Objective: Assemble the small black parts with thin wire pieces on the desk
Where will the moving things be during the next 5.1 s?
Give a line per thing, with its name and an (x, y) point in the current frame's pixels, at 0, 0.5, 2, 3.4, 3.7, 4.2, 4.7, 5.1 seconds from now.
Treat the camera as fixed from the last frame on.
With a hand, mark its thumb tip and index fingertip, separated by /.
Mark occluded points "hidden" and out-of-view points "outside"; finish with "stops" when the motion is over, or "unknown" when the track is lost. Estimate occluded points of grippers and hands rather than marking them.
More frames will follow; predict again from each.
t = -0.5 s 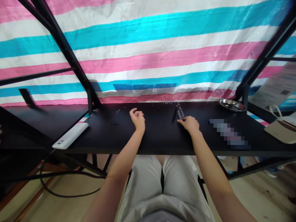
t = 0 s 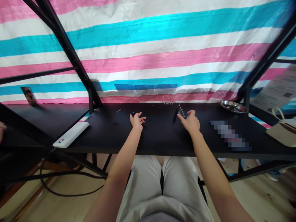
small black part with silver ends: (133, 114) (147, 114) (162, 121) (188, 107) (186, 107) (180, 110) (177, 113) (182, 115)
left hand: (139, 113)/(132, 113) (145, 110)/(146, 111) (161, 121)/(161, 119) (174, 124)/(173, 123) (174, 123)/(173, 123) (173, 116)/(171, 110) (174, 117)/(176, 109) (174, 118)/(177, 110)
right hand: (179, 115)/(188, 114) (179, 114)/(181, 114) (166, 124)/(164, 121) (190, 112)/(189, 111) (189, 112)/(187, 111) (183, 114)/(182, 113) (179, 117)/(177, 116) (181, 119)/(181, 118)

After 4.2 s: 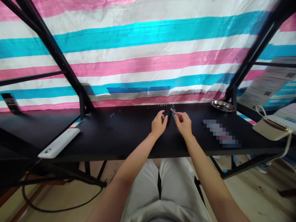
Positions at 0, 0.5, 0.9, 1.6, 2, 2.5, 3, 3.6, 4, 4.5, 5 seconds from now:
small black part with silver ends: (173, 112) (170, 115) (175, 117) (177, 126) (178, 126) (178, 125) (174, 125) (156, 112) stops
left hand: (167, 118)/(165, 111) (167, 119)/(169, 110) (167, 120)/(170, 112) (157, 121)/(157, 115) (159, 123)/(159, 116) (166, 123)/(169, 120) (165, 118)/(165, 117) (148, 114)/(147, 111) stops
right hand: (176, 116)/(175, 115) (172, 119)/(171, 118) (175, 121)/(174, 119) (175, 127)/(179, 126) (176, 127)/(179, 127) (175, 126)/(177, 126) (172, 127)/(173, 127) (156, 117)/(156, 118) stops

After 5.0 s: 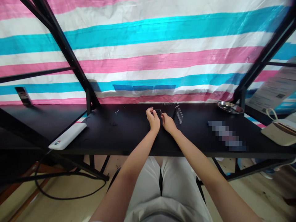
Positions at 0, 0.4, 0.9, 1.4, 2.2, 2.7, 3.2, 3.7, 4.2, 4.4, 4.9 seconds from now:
small black part with silver ends: (160, 112) (160, 112) (161, 113) (161, 113) (161, 113) (157, 115) (133, 115) stops
left hand: (153, 111)/(153, 109) (153, 111)/(153, 109) (156, 111)/(156, 106) (157, 112)/(160, 109) (160, 111)/(160, 110) (160, 117)/(159, 117) (136, 118)/(134, 119) (136, 119)/(135, 120) (137, 119)/(132, 116) (141, 115)/(135, 108) (170, 123)/(174, 115)
right hand: (162, 117)/(160, 116) (162, 117)/(160, 116) (162, 117)/(160, 116) (162, 116)/(161, 113) (164, 115)/(162, 113) (161, 119)/(157, 115) (160, 120)/(156, 116) (171, 114)/(168, 112) (187, 111)/(187, 109) (183, 113)/(185, 113) (179, 121)/(183, 121)

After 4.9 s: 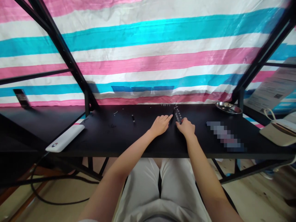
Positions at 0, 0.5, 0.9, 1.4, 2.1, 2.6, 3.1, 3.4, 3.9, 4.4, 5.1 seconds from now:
small black part with silver ends: (179, 122) (180, 122) (166, 121) (158, 119) (158, 121) (157, 121) (154, 122) (150, 122) (137, 118) (136, 118) hidden
left hand: (168, 124)/(172, 116) (170, 123)/(169, 122) (155, 118)/(156, 117) (151, 118)/(152, 116) (154, 120)/(157, 116) (155, 120)/(157, 118) (153, 120)/(154, 118) (134, 114)/(137, 114) (121, 117)/(123, 116) (122, 117)/(124, 115) (140, 114)/(141, 113)
right hand: (177, 122)/(182, 122) (178, 123)/(181, 124) (167, 124)/(167, 124) (159, 122)/(159, 122) (160, 123)/(160, 123) (157, 122)/(158, 121) (155, 125)/(155, 125) (150, 125)/(152, 125) (138, 122)/(138, 122) (136, 122)/(137, 121) (164, 123)/(164, 124)

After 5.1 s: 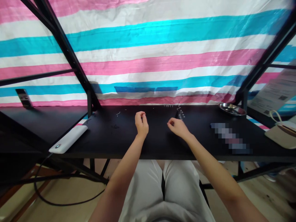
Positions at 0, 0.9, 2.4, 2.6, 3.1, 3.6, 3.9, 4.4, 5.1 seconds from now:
small black part with silver ends: hidden (183, 121) (160, 121) (158, 119) (146, 118) stops
left hand: (145, 115)/(146, 114) (176, 121)/(176, 120) (159, 121)/(159, 120) (154, 117)/(153, 117) (133, 116)/(137, 118) (135, 117)/(138, 119) (137, 117)/(140, 120) (140, 118)/(142, 121) (167, 131)/(170, 124)
right hand: (169, 124)/(169, 126) (181, 122)/(183, 122) (160, 124)/(161, 125) (159, 122)/(160, 122) (146, 122)/(147, 122) (144, 123)/(145, 121) (155, 117)/(154, 117) (188, 115)/(188, 114) (181, 121)/(182, 121)

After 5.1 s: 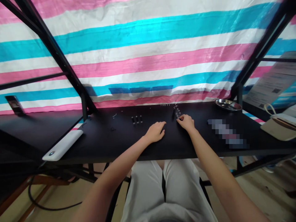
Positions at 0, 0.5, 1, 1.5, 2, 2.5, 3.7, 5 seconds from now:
small black part with silver ends: (179, 118) (179, 117) (177, 118) (175, 118) (174, 119) (174, 119) (171, 121) (145, 120)
left hand: (164, 130)/(167, 124) (172, 120)/(174, 112) (170, 116)/(170, 115) (169, 115)/(169, 113) (169, 115)/(171, 114) (170, 116)/(171, 115) (171, 119)/(172, 118) (124, 124)/(127, 125)
right hand: (178, 120)/(180, 119) (177, 118)/(179, 119) (177, 119)/(178, 120) (175, 120)/(175, 121) (174, 121)/(175, 121) (174, 121)/(175, 122) (170, 122)/(169, 122) (145, 123)/(147, 123)

